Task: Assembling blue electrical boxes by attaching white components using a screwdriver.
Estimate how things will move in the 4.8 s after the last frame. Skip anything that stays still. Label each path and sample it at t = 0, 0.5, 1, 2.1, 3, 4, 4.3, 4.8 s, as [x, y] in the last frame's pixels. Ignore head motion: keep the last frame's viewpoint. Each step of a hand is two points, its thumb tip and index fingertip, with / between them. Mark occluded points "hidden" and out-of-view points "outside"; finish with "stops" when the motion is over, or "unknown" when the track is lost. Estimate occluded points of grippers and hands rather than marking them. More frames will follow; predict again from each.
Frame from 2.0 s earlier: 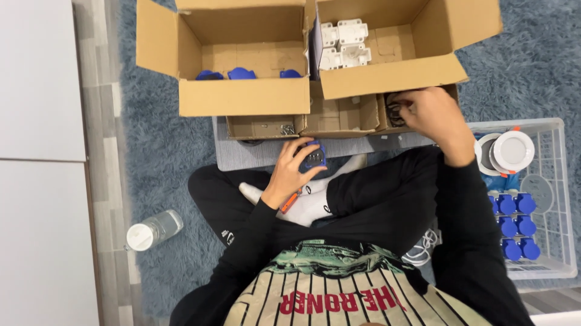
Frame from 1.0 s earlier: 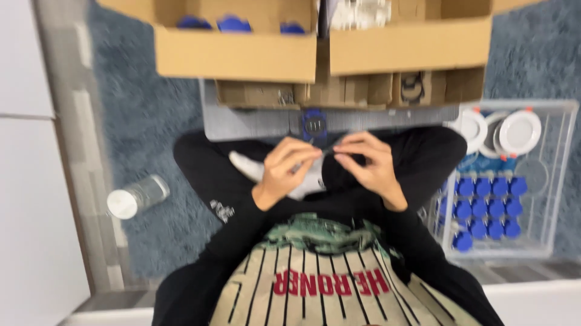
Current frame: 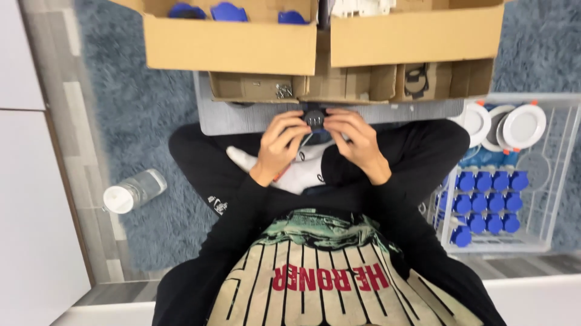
blue socket cover with black terminal block: [314, 119] [313, 120] [313, 122] [318, 147] [318, 158] [306, 161] stops
thin black gasket: [314, 120] [313, 120] [313, 122] [318, 142] [318, 152] hidden hidden hidden
white plastic housing: [374, 6] [374, 6] [374, 6] [374, 6] [374, 6] [374, 6] outside outside
left hand: [305, 126]/[309, 127] [305, 127]/[307, 129] [312, 137]/[306, 128] [315, 155]/[317, 138] [310, 157]/[311, 153] [302, 171]/[301, 145] stops
right hand: [327, 123]/[323, 123] [327, 126]/[322, 126] [327, 130]/[322, 130] [331, 139]/[330, 136] [329, 153]/[329, 149] outside outside/[389, 1] outside

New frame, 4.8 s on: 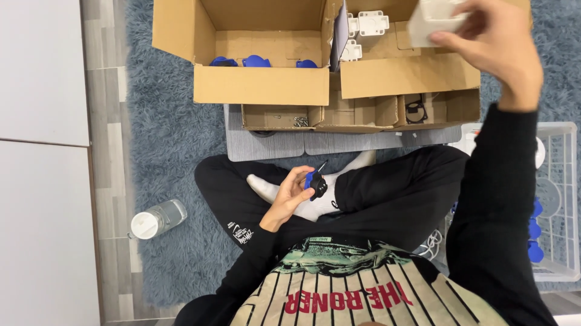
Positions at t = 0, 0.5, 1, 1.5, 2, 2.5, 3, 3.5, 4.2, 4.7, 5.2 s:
blue socket cover with black terminal block: [315, 184] [310, 182] [321, 191] [327, 191] [314, 196] [304, 190] [307, 194] [309, 195] [314, 199] stops
white plastic housing: [436, 22] [375, 166] [336, 188] [337, 187] [323, 187] [310, 180] [311, 184] [313, 185] [318, 190] stops
left hand: [314, 194]/[313, 170] [316, 197]/[310, 168] [330, 202]/[321, 180] [336, 204]/[331, 182] [322, 198]/[322, 170] [316, 194]/[313, 172] [321, 197]/[315, 175] [323, 198]/[317, 177] [327, 203]/[323, 180] stops
right hand: [434, 44]/[454, 16] [375, 184]/[385, 168] [331, 202]/[334, 170] [331, 199]/[334, 173] [323, 199]/[321, 179] [338, 121]/[340, 114] [323, 116]/[327, 122] [318, 110]/[324, 111] [321, 107]/[321, 98] [326, 115]/[326, 98] [327, 122]/[326, 108]

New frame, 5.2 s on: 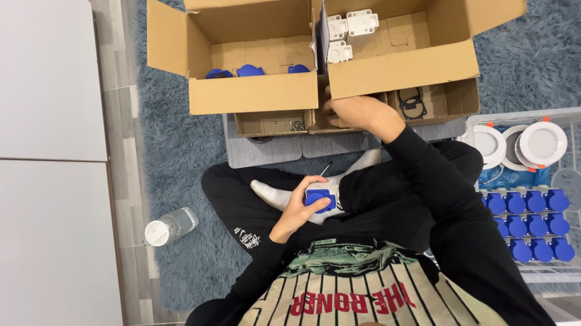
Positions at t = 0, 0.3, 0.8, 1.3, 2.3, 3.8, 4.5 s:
blue socket cover with black terminal block: [319, 199] [318, 199] [316, 195] [311, 189] [316, 199] [310, 151] [316, 138]
white plastic housing: [321, 190] [321, 190] [318, 185] [316, 179] [321, 190] [319, 151] [317, 147]
small white plug cap: hidden hidden [355, 130] [328, 180] [335, 194] [326, 143] hidden
orange-handled screwdriver: [325, 169] [325, 169] [325, 169] [325, 169] [325, 169] [317, 195] [386, 131]
left hand: [332, 202]/[328, 182] [331, 202]/[327, 182] [328, 196]/[324, 177] [322, 188]/[319, 172] [330, 199]/[322, 183] [327, 163]/[308, 134] [329, 149]/[305, 124]
right hand: [329, 124]/[327, 110] [333, 118]/[329, 107] [356, 142]/[354, 137] [333, 188]/[329, 180] [337, 196]/[335, 191] [321, 196]/[316, 188] [397, 129]/[436, 126]

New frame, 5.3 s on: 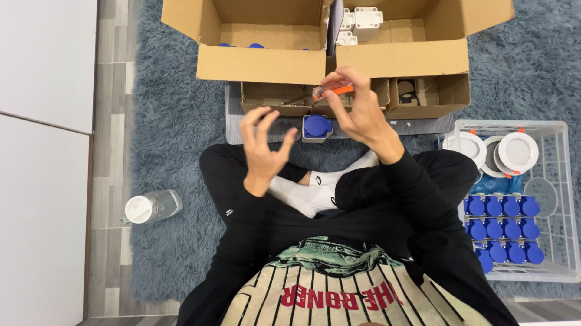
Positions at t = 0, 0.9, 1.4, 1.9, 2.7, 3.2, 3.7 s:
orange-handled screwdriver: [322, 92] [373, 94] [393, 101] [374, 79] [347, 80] stops
small metal screw: hidden [286, 102] [311, 130] [328, 111] [323, 119] stops
left hand: [297, 128]/[280, 110] [282, 106]/[287, 97] [305, 134]/[311, 123] [332, 136]/[319, 115] [328, 137]/[320, 121] stops
right hand: [329, 90]/[338, 68] [406, 90]/[431, 69] [408, 92]/[458, 56] [393, 62]/[409, 44] [337, 79]/[353, 35] [356, 86]/[345, 39] [321, 82]/[351, 36]

